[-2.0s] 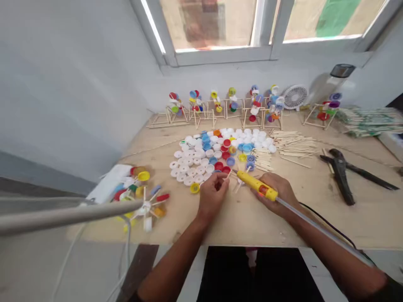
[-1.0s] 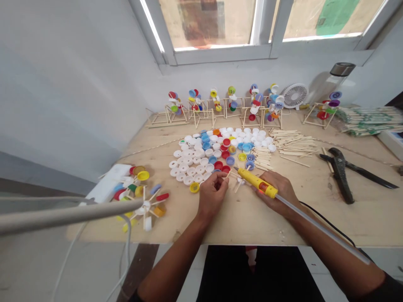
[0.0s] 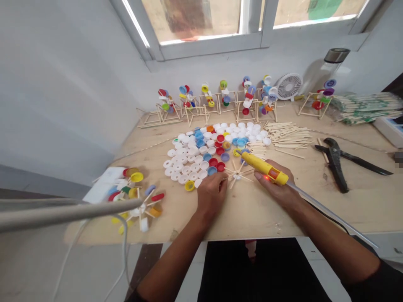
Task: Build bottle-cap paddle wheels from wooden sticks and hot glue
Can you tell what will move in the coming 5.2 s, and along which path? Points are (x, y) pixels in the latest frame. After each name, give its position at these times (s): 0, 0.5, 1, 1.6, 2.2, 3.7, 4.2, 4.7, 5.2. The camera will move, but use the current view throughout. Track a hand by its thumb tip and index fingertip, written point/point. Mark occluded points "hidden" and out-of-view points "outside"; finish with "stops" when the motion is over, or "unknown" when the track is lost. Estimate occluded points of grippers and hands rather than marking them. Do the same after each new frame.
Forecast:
yellow hot glue gun: (266, 169) (266, 168) (266, 169) (265, 169) (267, 168) (269, 167) (268, 167) (279, 160) (300, 151)
left hand: (224, 181)/(228, 180) (226, 181)/(229, 181) (226, 180)/(229, 182) (228, 180)/(229, 183) (229, 185)/(232, 173) (236, 186)/(240, 176) (235, 188)/(238, 190) (228, 177)/(232, 178) (257, 162)/(256, 167)
right hand: (256, 174)/(261, 177) (256, 173)/(260, 176) (256, 174)/(259, 176) (256, 174)/(259, 175) (258, 173)/(263, 175) (258, 173)/(263, 175) (259, 174)/(264, 176) (267, 165)/(270, 164) (286, 151)/(281, 156)

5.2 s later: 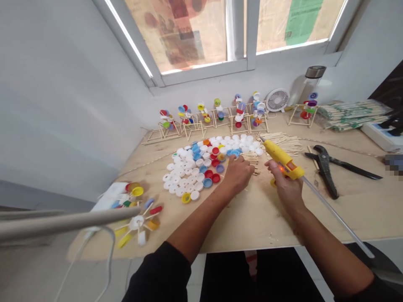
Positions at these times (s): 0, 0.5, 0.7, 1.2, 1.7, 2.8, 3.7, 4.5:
yellow hot glue gun: (283, 159) (282, 160) (282, 160) (275, 164) (256, 176) (246, 186) stops
short wooden stick: hidden hidden hidden (234, 201) (220, 179) stops
left hand: (249, 171)/(249, 176) (253, 170)/(253, 176) (249, 167)/(249, 171) (232, 206)/(236, 200) (222, 182)/(223, 179) (219, 180)/(220, 179) stops
right hand: (269, 160)/(268, 165) (269, 161)/(268, 164) (269, 161)/(269, 164) (261, 167)/(263, 168) (247, 182)/(252, 183) (241, 192)/(251, 195) stops

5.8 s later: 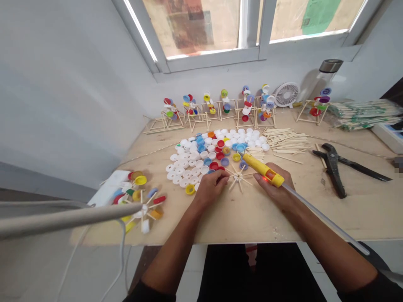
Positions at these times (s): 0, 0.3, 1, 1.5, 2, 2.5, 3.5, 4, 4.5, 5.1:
yellow hot glue gun: (264, 170) (264, 171) (263, 171) (262, 172) (262, 172) (264, 171) (265, 170) (267, 167) (271, 183) (269, 187)
left hand: (226, 179)/(230, 179) (228, 180)/(232, 181) (228, 180)/(233, 181) (229, 179)/(232, 183) (230, 179)/(232, 182) (235, 181)/(236, 173) (243, 190)/(241, 173) (234, 183)/(231, 188) (227, 181)/(230, 185) (231, 183)/(233, 186)
right hand: (256, 175)/(265, 181) (255, 176)/(264, 180) (254, 176)/(263, 181) (254, 176)/(263, 181) (254, 176)/(264, 181) (256, 176)/(264, 180) (256, 175)/(265, 180) (258, 172)/(265, 177) (266, 193)/(274, 196) (263, 195)/(274, 198)

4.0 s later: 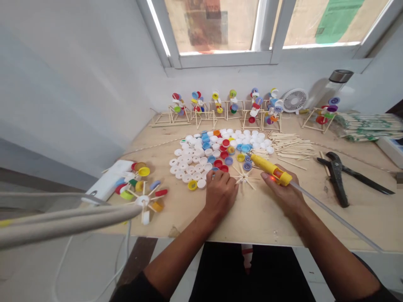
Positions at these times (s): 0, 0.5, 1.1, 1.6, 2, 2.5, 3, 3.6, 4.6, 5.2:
yellow hot glue gun: (272, 169) (275, 185) (273, 189) (271, 190) (269, 189) (270, 187) (275, 190) (274, 194) (271, 189) (271, 190)
right hand: (263, 174)/(269, 179) (269, 195)/(277, 199) (266, 197)/(277, 201) (264, 197)/(274, 200) (262, 196)/(273, 199) (263, 194)/(275, 197) (268, 195)/(281, 199) (267, 199)/(281, 203) (264, 194)/(279, 199) (263, 197)/(277, 202)

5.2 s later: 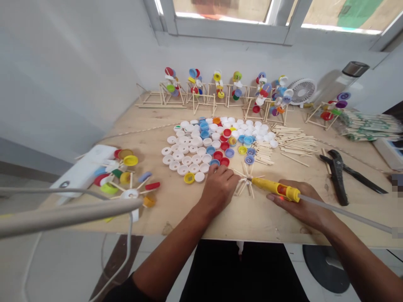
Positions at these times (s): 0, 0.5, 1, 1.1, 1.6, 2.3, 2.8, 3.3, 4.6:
yellow hot glue gun: (276, 188) (284, 189) (327, 186) (314, 190) (363, 182) (370, 178) (356, 176) (350, 175) (360, 183)
left hand: (238, 180)/(238, 183) (238, 180)/(238, 183) (238, 181)/(239, 183) (238, 181)/(239, 183) (238, 181)/(238, 183) (192, 171)/(194, 164) (189, 182)/(189, 173) (189, 172)/(189, 163) (194, 167)/(194, 168)
right hand: (269, 195)/(282, 200) (276, 197)/(287, 202) (297, 190)/(308, 195) (290, 195)/(298, 198) (340, 184)/(341, 178) (361, 180)/(369, 181) (346, 179)/(357, 181) (348, 181)/(354, 179) (376, 191)/(362, 192)

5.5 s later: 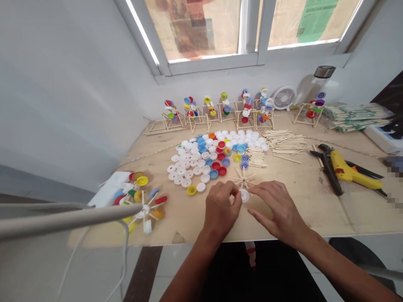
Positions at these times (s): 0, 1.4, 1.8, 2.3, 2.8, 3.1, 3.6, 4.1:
white bottle cap with hole: (244, 195) (245, 177) (244, 178) (243, 179) (248, 173) (245, 178) (243, 182) (242, 183)
left hand: (236, 194)/(237, 199) (234, 190)/(237, 189) (235, 190)/(238, 189) (235, 190)/(238, 189) (223, 187)/(226, 183) (230, 179)/(231, 173) (238, 179)/(240, 180) (236, 181)/(238, 178)
right hand: (253, 210)/(248, 193) (245, 182)/(242, 174) (244, 181)/(241, 175) (243, 182)/(242, 177) (247, 178)/(244, 169) (247, 185)/(242, 173) (244, 188)/(238, 178) (242, 189)/(239, 180)

